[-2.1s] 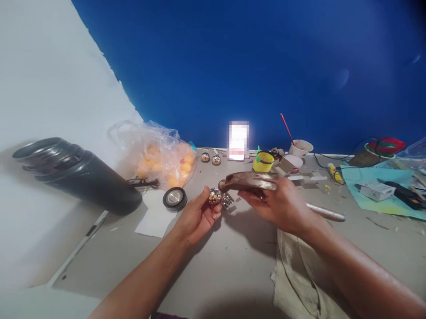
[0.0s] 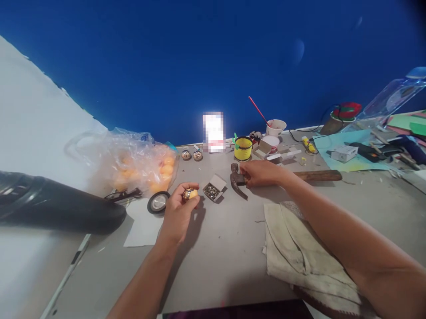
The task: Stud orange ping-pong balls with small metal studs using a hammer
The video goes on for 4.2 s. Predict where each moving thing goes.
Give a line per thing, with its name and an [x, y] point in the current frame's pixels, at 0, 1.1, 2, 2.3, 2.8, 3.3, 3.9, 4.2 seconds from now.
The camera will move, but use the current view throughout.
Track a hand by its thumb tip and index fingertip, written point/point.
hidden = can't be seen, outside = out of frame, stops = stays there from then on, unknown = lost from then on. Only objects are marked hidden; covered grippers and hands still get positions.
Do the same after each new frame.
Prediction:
partly studded orange ping-pong ball: [191, 194] [198, 200] [194, 196] [195, 191] [190, 192] [192, 190] [192, 187] [191, 186]
left hand: [201, 196]/[198, 187] [208, 200]/[207, 188] [201, 199]/[200, 186] [202, 193]/[195, 182] [199, 193]/[192, 184] [197, 193]/[191, 182] [194, 191]/[189, 180] [193, 190]/[188, 181]
right hand: [250, 185]/[244, 178] [213, 189]/[213, 191] [206, 185]/[207, 186] [200, 179]/[202, 179] [207, 177]/[206, 179] [202, 180]/[202, 180] stops

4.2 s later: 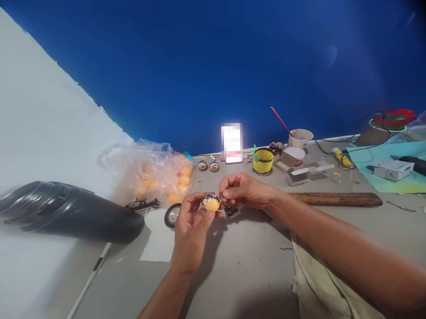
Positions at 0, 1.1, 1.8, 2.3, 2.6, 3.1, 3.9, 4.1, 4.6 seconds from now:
claw hammer with wooden handle: [313, 198] [313, 198] [313, 198] [313, 198] [313, 198] [313, 198] [313, 198] [313, 198] [322, 199]
left hand: [214, 208]/[208, 197] [217, 209]/[208, 195] [216, 209]/[209, 196] [216, 211]/[209, 198] [215, 210]/[209, 198] [216, 211]/[208, 200] [207, 199]/[209, 190] [214, 200]/[216, 194] [223, 206]/[213, 191]
right hand: [223, 196]/[222, 196] [217, 205]/[217, 202] [215, 205]/[218, 203] [216, 206]/[217, 204] [216, 207]/[217, 205] [213, 208]/[217, 202] [232, 195]/[236, 197] [245, 193]/[248, 193] [270, 209]/[266, 197]

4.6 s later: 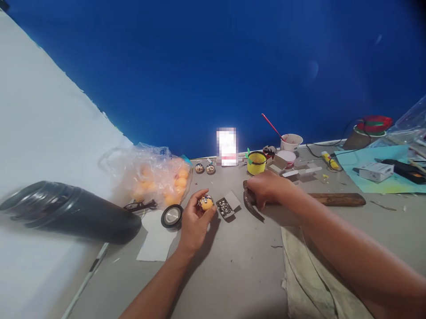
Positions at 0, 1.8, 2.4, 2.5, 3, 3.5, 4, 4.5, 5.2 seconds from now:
claw hammer with wooden handle: [308, 198] [301, 187] [322, 197] [318, 199] [305, 201] stops
left hand: [217, 206]/[208, 192] [223, 208]/[212, 196] [221, 208]/[209, 197] [220, 208]/[208, 196] [218, 207]/[207, 195] [218, 208]/[208, 196] [218, 208]/[209, 195] [216, 205]/[206, 195] [217, 206]/[218, 206]
right hand: [262, 209]/[258, 198] [269, 192]/[261, 189] [265, 200]/[259, 191] [265, 201]/[258, 192] [232, 193]/[233, 195] [226, 207]/[225, 208] [225, 208]/[225, 208] [225, 204]/[224, 206] [227, 200]/[224, 203]

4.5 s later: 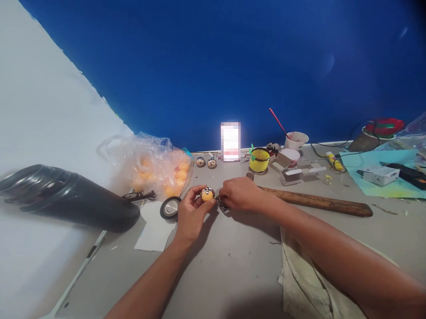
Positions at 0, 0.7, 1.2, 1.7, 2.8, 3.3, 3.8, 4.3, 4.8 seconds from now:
partly studded orange ping-pong ball: [207, 194] [206, 205] [211, 203] [212, 203] [207, 202] [206, 193] [204, 190] [205, 193] [206, 194]
small metal stud: hidden hidden hidden hidden hidden [224, 185] [219, 187] [214, 189] [211, 192]
left hand: [216, 199]/[207, 189] [217, 201]/[219, 200] [219, 199]/[221, 201] [219, 199]/[223, 199] [216, 199]/[219, 194] [211, 196]/[208, 181] [210, 194]/[204, 183] [211, 196]/[202, 188] [212, 197]/[207, 187]
right hand: [225, 198]/[224, 200] [227, 195]/[224, 197] [229, 194]/[224, 197] [228, 194]/[225, 197] [225, 200]/[224, 197] [223, 186]/[223, 183] [222, 182]/[225, 182] [216, 187]/[219, 189] [210, 193]/[214, 193]

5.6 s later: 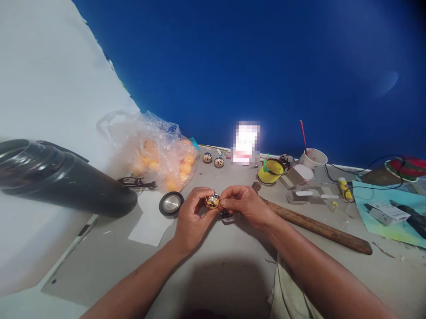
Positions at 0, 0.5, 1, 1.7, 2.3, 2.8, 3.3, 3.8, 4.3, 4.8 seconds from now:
partly studded orange ping-pong ball: [212, 201] [212, 204] [214, 206] [220, 209] [216, 208] [216, 207] [213, 202] [219, 204] [220, 212] [219, 211]
claw hammer with wooden handle: [308, 223] [308, 223] [308, 223] [308, 223] [308, 223] [310, 225] [309, 218] [309, 203] [307, 232] [346, 218]
left hand: [218, 206]/[215, 195] [219, 208]/[215, 197] [221, 210]/[216, 199] [227, 217]/[223, 203] [221, 210]/[222, 202] [219, 204]/[219, 196] [222, 209]/[216, 191] [225, 213]/[221, 196] [229, 219]/[225, 200] [224, 215]/[222, 199]
right hand: [218, 204]/[221, 203] [219, 205]/[220, 204] [220, 208]/[221, 206] [223, 212]/[225, 202] [234, 195]/[237, 198] [264, 216]/[265, 201] unknown

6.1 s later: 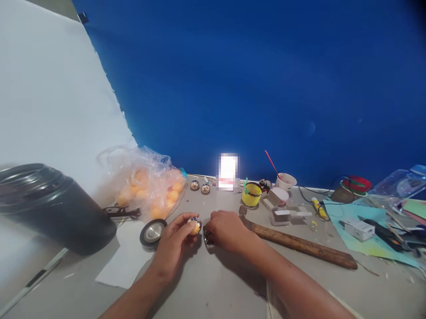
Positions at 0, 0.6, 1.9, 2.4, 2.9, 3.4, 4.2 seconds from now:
small metal stud: hidden hidden hidden [214, 212] [209, 212] [205, 219] [205, 221]
left hand: [197, 221]/[197, 218] [196, 220]/[196, 217] [198, 223]/[194, 212] [204, 229]/[200, 217] [203, 227]/[201, 214] [204, 228]/[197, 214] [206, 231]/[201, 214]
right hand: [212, 235]/[212, 235] [208, 236]/[210, 236] [207, 227]/[207, 232] [211, 205]/[218, 214] [211, 208]/[211, 213] [204, 220]/[207, 222] [203, 224]/[205, 224]

